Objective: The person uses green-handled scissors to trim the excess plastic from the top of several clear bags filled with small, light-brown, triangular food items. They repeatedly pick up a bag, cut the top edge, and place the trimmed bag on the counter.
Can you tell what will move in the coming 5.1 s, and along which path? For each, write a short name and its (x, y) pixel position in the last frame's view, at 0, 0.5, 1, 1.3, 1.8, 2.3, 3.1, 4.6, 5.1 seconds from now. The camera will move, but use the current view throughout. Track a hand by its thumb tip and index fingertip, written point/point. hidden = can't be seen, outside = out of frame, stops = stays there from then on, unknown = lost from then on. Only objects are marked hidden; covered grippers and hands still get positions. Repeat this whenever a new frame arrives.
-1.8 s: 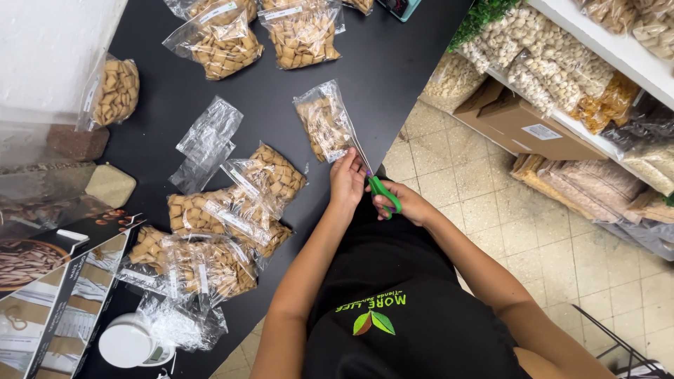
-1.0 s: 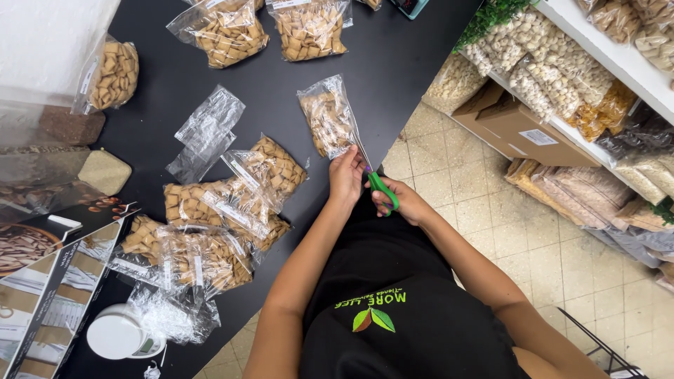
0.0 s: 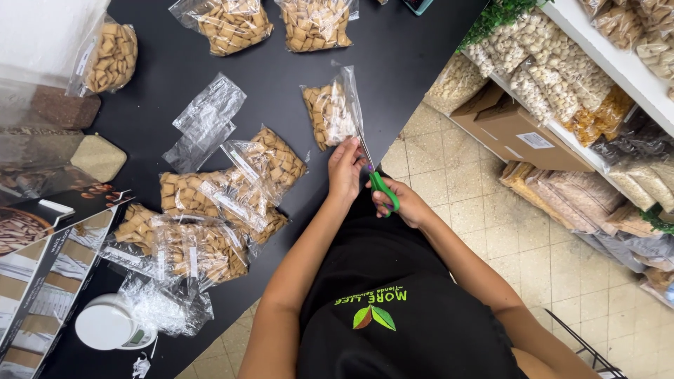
green-handled scissors: (375, 177) (373, 178) (372, 174) (373, 171) (373, 159) (369, 140) (380, 94) (353, 150) (393, 169)
clear bag of brown snacks: (331, 114) (332, 114) (332, 114) (333, 115) (335, 113) (335, 114) (335, 114) (292, 147) (292, 147)
left hand: (357, 139)/(355, 141) (358, 140)/(355, 146) (358, 143)/(356, 148) (360, 144)/(359, 149) (360, 144)/(358, 150) (361, 145)/(359, 150) (362, 148)/(361, 149) (212, 123)/(190, 105) (213, 18)/(212, 17)
right hand: (372, 193)/(367, 187) (369, 194)/(363, 187) (370, 186)/(364, 184) (371, 184)/(364, 181) (369, 173)/(366, 173) (366, 151)/(366, 155) (370, 106)/(368, 103) (342, 170)/(347, 138) (378, 188)/(382, 171)

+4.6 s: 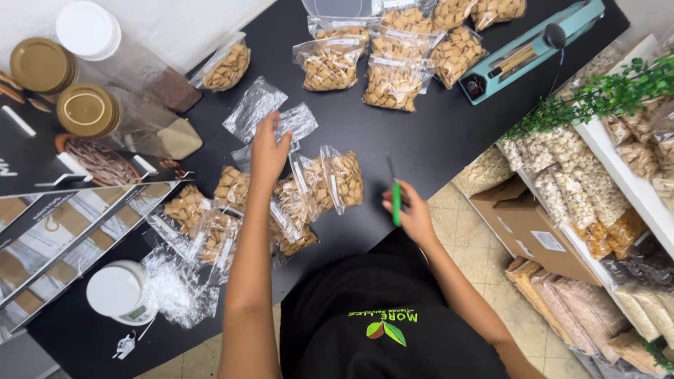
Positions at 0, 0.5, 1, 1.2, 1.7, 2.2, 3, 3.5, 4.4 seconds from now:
green-handled scissors: (395, 191) (422, 219) (439, 169) (445, 152) (447, 163) (450, 208) (448, 195) stops
clear bag of brown snacks: (330, 65) (334, 72) (390, 120) (409, 135) (418, 134) (418, 132) (413, 134) (411, 134) (402, 139)
left hand: (290, 134)/(279, 115) (317, 60)/(316, 59) (411, 144)/(411, 142) (421, 165)/(417, 152) (419, 171)/(417, 157) (433, 161)/(437, 145) (422, 164)/(421, 150) (432, 159)/(438, 163) (428, 162)/(424, 164)
right hand: (381, 205)/(393, 179) (405, 232)/(412, 219) (421, 177)/(427, 166) (427, 160)/(435, 151) (431, 178)/(441, 161) (448, 221)/(438, 217) (444, 208)/(440, 207) (442, 208)/(439, 207) (440, 205)/(436, 205)

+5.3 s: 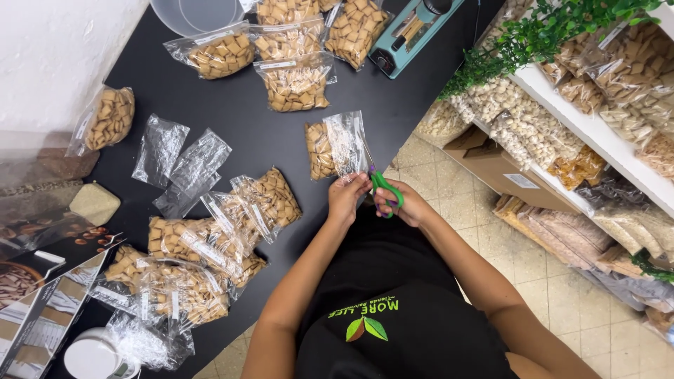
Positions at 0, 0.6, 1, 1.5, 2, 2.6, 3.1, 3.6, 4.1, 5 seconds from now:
green-handled scissors: (376, 177) (376, 139) (362, 139) (284, 163) (351, 164) (364, 167) (370, 119) (380, 114) (385, 209) (376, 203)
clear bag of brown snacks: (334, 146) (332, 148) (335, 146) (272, 198) (286, 176) stops
clear bag of brown snacks: (295, 83) (295, 83) (295, 83) (295, 83) (295, 83) (296, 85) (333, 124) (341, 126) (351, 123) (350, 122)
clear plastic offcut: hidden hidden (304, 181) (212, 207) (167, 161) stops
left hand: (366, 173)/(363, 174) (362, 180)/(359, 181) (315, 204)/(312, 198) (227, 216)/(222, 208) (179, 165)/(163, 162) (271, 76)/(267, 71) (347, 171)/(344, 161) (337, 155)/(313, 135) (367, 159)/(368, 137) (363, 161)/(364, 140)
right hand: (374, 188)/(373, 190) (373, 149)/(371, 150) (353, 160)/(364, 141) (280, 183)/(282, 158) (343, 189)/(348, 165) (356, 187)/(360, 168) (351, 129)/(356, 120) (362, 130)/(372, 112) (378, 229)/(373, 216) (372, 217)/(367, 213)

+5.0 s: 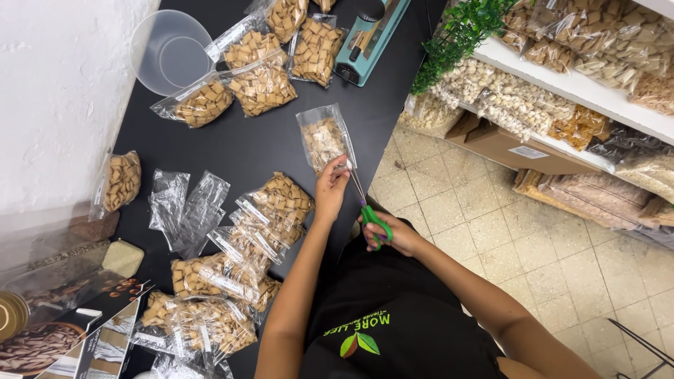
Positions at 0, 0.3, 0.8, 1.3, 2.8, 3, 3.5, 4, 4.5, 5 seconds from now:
green-handled scissors: (366, 210) (367, 204) (368, 203) (368, 201) (365, 196) (366, 194) (366, 177) (366, 167) (364, 156) (378, 136)
clear bag of brown snacks: (325, 140) (325, 140) (329, 141) (328, 141) (331, 142) (333, 142) (337, 146) (337, 148) (336, 148) (341, 152)
left hand: (346, 173)/(342, 153) (347, 171)/(344, 155) (353, 172)/(347, 173) (355, 163)/(353, 166) (355, 166)/(355, 171) (357, 168)/(356, 171) (360, 176)/(360, 178) (359, 175)/(359, 177) (355, 180)/(355, 182) (333, 187)/(333, 186)
right hand: (365, 224)/(360, 222) (364, 219)/(360, 218) (365, 217)/(362, 217) (366, 214)/(363, 214) (360, 209)/(358, 209) (361, 207)/(358, 206) (360, 187)/(357, 187) (361, 178)/(361, 181) (360, 167)/(357, 169) (365, 151)/(372, 143)

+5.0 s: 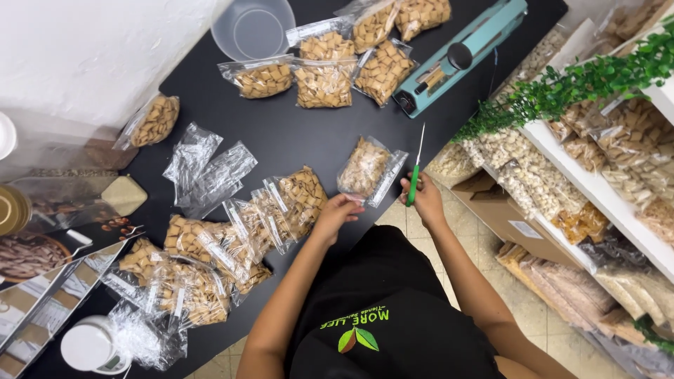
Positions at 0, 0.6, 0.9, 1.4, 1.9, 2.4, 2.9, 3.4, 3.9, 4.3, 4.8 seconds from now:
green-handled scissors: (416, 169) (398, 164) (371, 142) (264, 170) (228, 70) (277, 126) (346, 171) (400, 198) (365, 241) (362, 230) (361, 229)
clear bag of brown snacks: (371, 171) (370, 167) (359, 159) (272, 173) (279, 164) stops
clear bag of brown snacks: (260, 78) (260, 78) (260, 78) (260, 78) (254, 86) (297, 139) (346, 166) (343, 159) stops
clear plastic offcut: (353, 186) (203, 146) (193, 152) stops
left hand: (360, 201)/(359, 200) (213, 169)/(211, 165) (205, 201)/(191, 192) (218, 242)/(216, 232) (223, 264)/(223, 254) (235, 195)/(244, 184) (338, 169)/(341, 162) (339, 167)/(340, 162) (343, 194)/(332, 173) (345, 189)/(336, 179) (353, 192)/(355, 195)
right hand: (401, 179)/(407, 174) (384, 182)/(395, 166) (362, 167)/(367, 143) (283, 181)/(266, 164) (261, 75)/(238, 59) (300, 125)/(266, 112) (360, 165)/(337, 161) (391, 217)/(393, 195) (364, 253)/(357, 258) (356, 244)/(351, 246) (354, 243)/(353, 247)

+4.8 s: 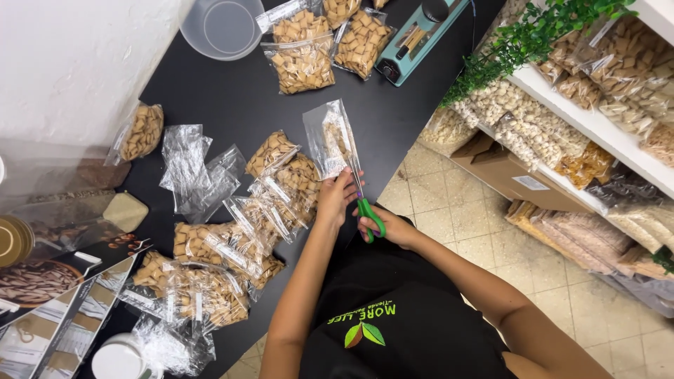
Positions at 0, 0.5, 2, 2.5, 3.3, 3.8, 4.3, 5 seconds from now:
green-handled scissors: (363, 203) (365, 206) (367, 205) (367, 203) (367, 199) (365, 192) (362, 185) (359, 167)
right hand: (358, 218)/(358, 223) (362, 221)/(358, 222) (363, 220)/(362, 221) (363, 218)/(360, 219) (363, 214)/(359, 214) (361, 207)/(359, 209) (359, 200)/(356, 202) (354, 181)/(356, 186)

